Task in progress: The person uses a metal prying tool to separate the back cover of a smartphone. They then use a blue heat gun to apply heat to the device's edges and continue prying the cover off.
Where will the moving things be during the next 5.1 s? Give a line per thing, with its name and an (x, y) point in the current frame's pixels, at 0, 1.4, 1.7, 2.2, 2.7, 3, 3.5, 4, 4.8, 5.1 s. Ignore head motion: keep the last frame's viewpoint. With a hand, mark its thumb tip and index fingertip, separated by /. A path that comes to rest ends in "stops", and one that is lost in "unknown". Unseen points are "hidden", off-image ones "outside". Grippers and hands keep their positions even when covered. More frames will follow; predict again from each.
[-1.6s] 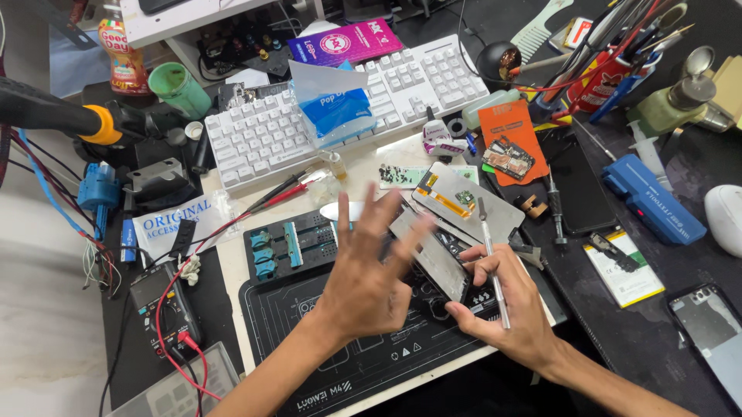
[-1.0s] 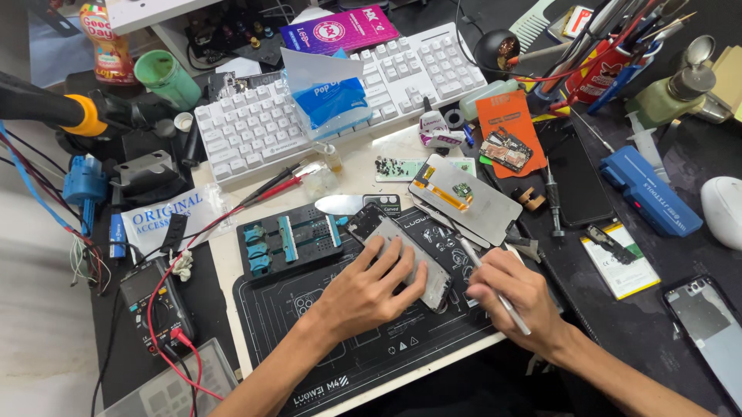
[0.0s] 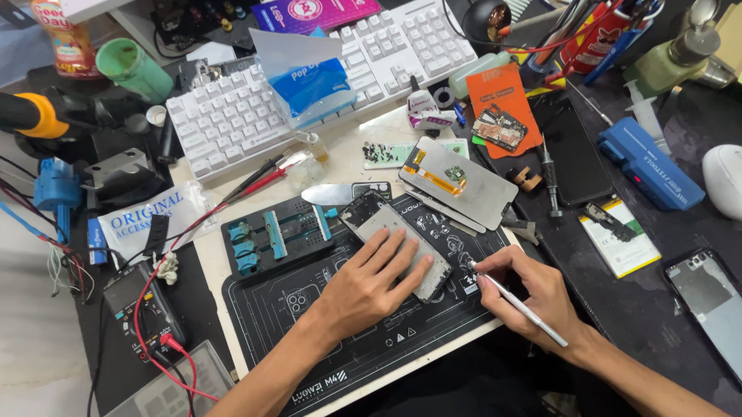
silver metal prying knife: (517, 302) (492, 317) (495, 321) (502, 328) (500, 321) stops
right hand: (481, 285)/(483, 267) (470, 316)/(475, 299) (471, 313)/(479, 302) (477, 314)/(483, 303) (474, 308)/(479, 293) (473, 306)/(477, 291) (474, 307)/(476, 289) (471, 304)/(478, 291) stops

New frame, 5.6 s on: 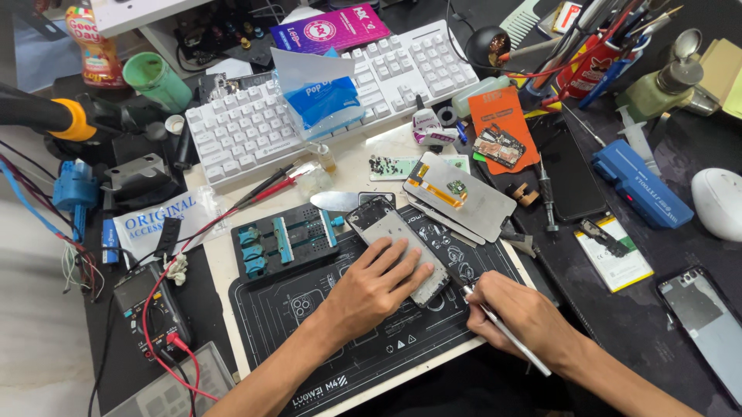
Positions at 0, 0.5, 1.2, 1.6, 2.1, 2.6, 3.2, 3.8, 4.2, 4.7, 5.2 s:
silver metal prying knife: (502, 326) (497, 322) (492, 317) (491, 318) (487, 312) (496, 290) (495, 270) (482, 276) (512, 266) (532, 248) (513, 281)
right hand: (470, 315)/(476, 298) (470, 311)/(478, 297) (467, 310)/(473, 295) (467, 306)/(476, 295) (466, 304)/(474, 292) (473, 280)/(468, 258) (453, 273)/(455, 258) (456, 267)/(465, 260) (486, 248)/(496, 244) (504, 239)/(506, 232) (476, 282)/(487, 264)

